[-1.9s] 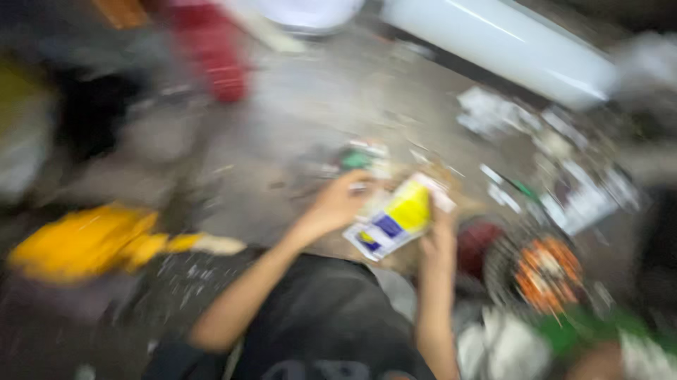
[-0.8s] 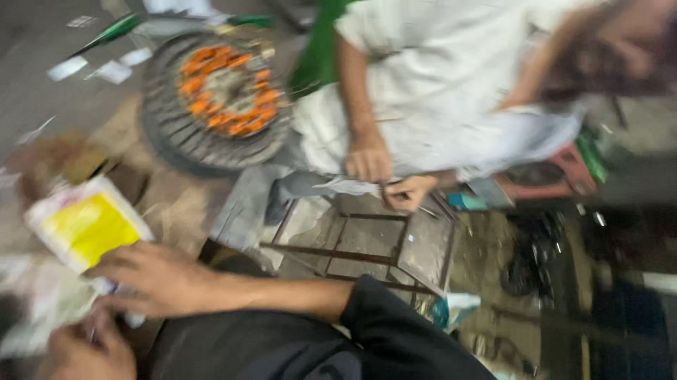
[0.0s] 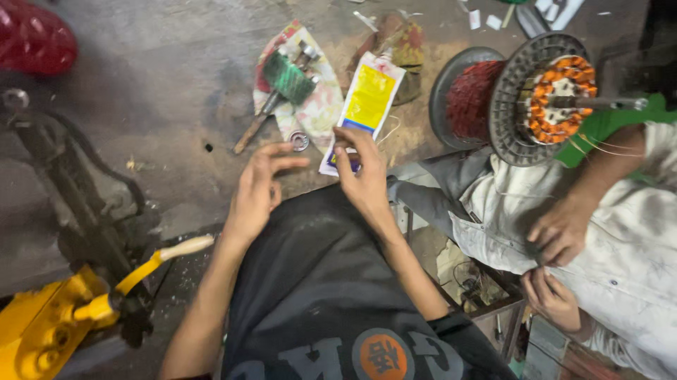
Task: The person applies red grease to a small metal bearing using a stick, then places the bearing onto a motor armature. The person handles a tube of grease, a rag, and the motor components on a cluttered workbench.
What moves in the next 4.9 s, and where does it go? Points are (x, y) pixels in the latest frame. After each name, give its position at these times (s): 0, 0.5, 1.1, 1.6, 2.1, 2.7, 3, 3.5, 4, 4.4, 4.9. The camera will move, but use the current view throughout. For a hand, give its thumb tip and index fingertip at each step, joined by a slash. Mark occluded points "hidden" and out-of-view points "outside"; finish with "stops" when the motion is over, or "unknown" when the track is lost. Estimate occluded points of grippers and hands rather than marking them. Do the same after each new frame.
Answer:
yellow and blue grease pouch: (363, 111) (359, 119) (354, 179) (343, 200) (378, 160) (332, 156) (321, 122) (418, 42) (445, 175) (400, 109) (419, 142)
green motor armature with shaft: (288, 78) (288, 78) (288, 78) (288, 78) (288, 78) (246, 86) (197, 107) (243, 71) (239, 74) (239, 74) (247, 66)
white floral cloth: (312, 100) (312, 100) (312, 100) (312, 100) (312, 100) (312, 100) (274, 80) (356, 33) stops
brown stained rag: (400, 53) (400, 53) (400, 53) (400, 53) (400, 53) (400, 53) (400, 53) (400, 53) (400, 53) (400, 53) (408, 85)
left hand: (259, 155)/(287, 147) (305, 166)/(291, 144) (235, 139)/(217, 121) (209, 103)/(200, 90) (278, 112)/(215, 51) (276, 108)/(189, 24) (232, 118)/(123, 54) (268, 86)/outside (278, 152)/(237, 109) (332, 88)/(308, 47) (268, 93)/(203, 4)
right hand: (339, 152)/(340, 130) (378, 90)/(398, 69) (358, 201)/(374, 188) (347, 220)/(364, 205) (387, 153)/(396, 141) (333, 143)/(328, 102) (308, 81)/(303, 62) (436, 10)/outside (454, 155)/(457, 118) (410, 74)/(425, 39) (431, 123)/(436, 102)

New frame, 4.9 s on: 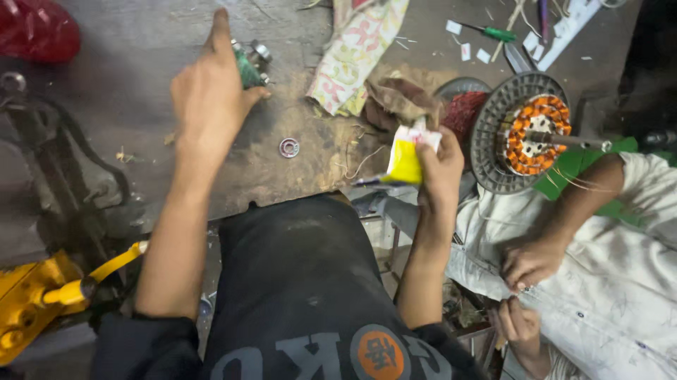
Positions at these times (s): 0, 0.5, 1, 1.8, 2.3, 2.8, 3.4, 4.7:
yellow and blue grease pouch: (406, 158) (375, 120) (338, 116) (332, 135) (370, 176) (382, 182) (359, 188) (333, 219)
green motor armature with shaft: (246, 69) (255, 90) stops
brown stained rag: (400, 103) (320, 70) (285, 82) (276, 91) stops
left hand: (266, 96)/(212, 6) (291, 161)/(276, 124) (269, 157)/(255, 120) (259, 149)/(249, 126) (251, 149)/(234, 118) (248, 174)/(230, 136) (218, 183)/(159, 116) (324, 220)/(325, 196)
right hand: (420, 142)/(426, 123) (381, 109)/(387, 84) (328, 95)/(317, 53) (332, 118)/(328, 64) (381, 181)/(396, 142) (392, 189)/(412, 154) (371, 192)/(390, 161) (347, 220)/(359, 193)

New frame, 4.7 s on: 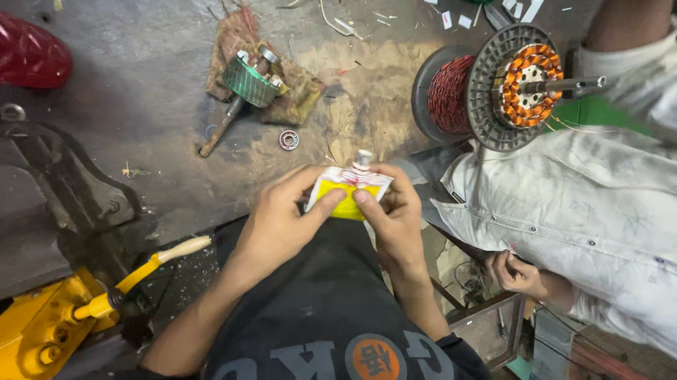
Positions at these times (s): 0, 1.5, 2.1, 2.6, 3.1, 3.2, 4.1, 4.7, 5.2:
yellow and blue grease pouch: (347, 195) (307, 211) (312, 198) (308, 202) (310, 191) (309, 187) (300, 159) stops
left hand: (339, 195)/(336, 172) (297, 201)/(293, 198) (302, 178)/(296, 162) (302, 173)/(307, 171) (299, 161)/(308, 158) (290, 168)/(296, 149) (296, 181)/(288, 166) (290, 174)/(282, 155) (293, 166)/(290, 155)
right hand: (361, 196)/(368, 169) (324, 213)/(317, 207) (321, 203)/(314, 191) (314, 203)/(308, 198) (315, 192)/(309, 186) (316, 183)/(307, 180) (323, 186)/(315, 163) (317, 176)/(310, 168) (312, 170)/(305, 160)

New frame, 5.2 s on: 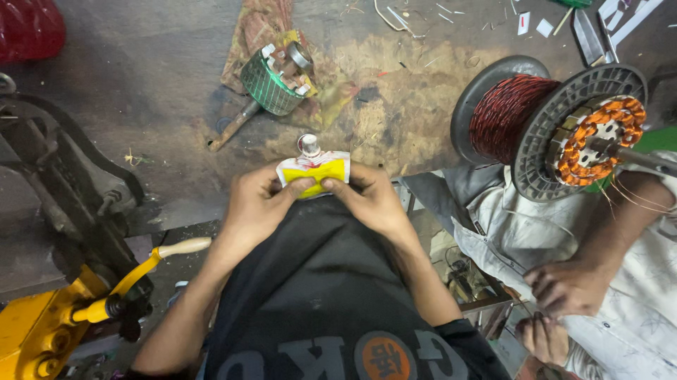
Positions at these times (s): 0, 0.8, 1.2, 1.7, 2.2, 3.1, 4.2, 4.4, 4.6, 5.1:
yellow and blue grease pouch: (314, 175) (317, 173) (317, 170) (319, 173) (315, 181) (312, 187) (145, 155) (128, 155) stops
small metal bearing: (307, 142) (307, 142) (307, 142) (307, 142) (307, 142) (307, 142) (307, 142) (307, 142) (307, 142) (310, 179)
left hand: (307, 182)/(306, 166) (310, 174)/(309, 160) (311, 173)/(313, 160) (301, 149)/(298, 129) (311, 140)/(314, 141) (305, 137)/(323, 152) (93, 90)/(76, 92) (181, 115)/(154, 103) (298, 182)/(287, 143) (315, 195)/(303, 161)
right hand: (327, 185)/(321, 171) (332, 169)/(325, 156) (330, 165)/(326, 154) (319, 171)/(316, 158) (320, 178)/(316, 168) (324, 187)/(321, 156) (350, 167)/(336, 150) (351, 167)/(337, 150) (353, 169)/(339, 151) (353, 192)/(348, 169)

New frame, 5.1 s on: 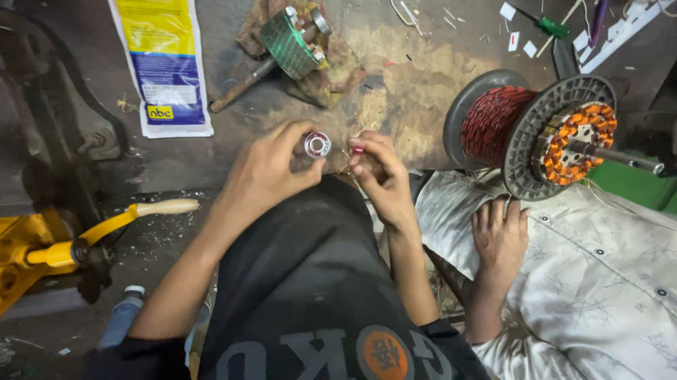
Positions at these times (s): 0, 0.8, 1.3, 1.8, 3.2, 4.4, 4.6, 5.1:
small metal bearing: (317, 145) (333, 185) (345, 200) (347, 194) (364, 195) (403, 222) stops
left hand: (319, 162)/(314, 124) (331, 213)/(331, 168) (340, 224)/(351, 183) (343, 221)/(354, 181) (358, 220)/(372, 183) (403, 254)/(401, 210) (403, 254)/(401, 212) (403, 252)/(421, 216)
right hand: (353, 170)/(352, 145) (336, 200)/(348, 185) (345, 215)/(352, 191) (347, 215)/(359, 208) (362, 221)/(371, 206) (398, 239)/(416, 230) (395, 243)/(411, 240) (402, 253)/(418, 249)

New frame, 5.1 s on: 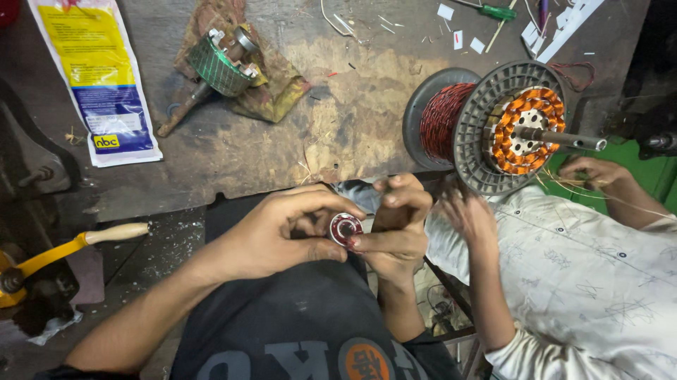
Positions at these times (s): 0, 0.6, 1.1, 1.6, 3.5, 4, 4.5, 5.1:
small metal bearing: (346, 229) (350, 225) (345, 225) (339, 220) hidden hidden hidden (417, 224)
left hand: (341, 257)/(359, 218) (349, 253)/(361, 213) (354, 255)/(345, 210) (343, 251)/(343, 207) unknown
right hand: (344, 259)/(357, 253) (348, 250)/(359, 241) (345, 228)/(359, 229) (338, 234)/(347, 234) (466, 218)/(487, 214) unknown

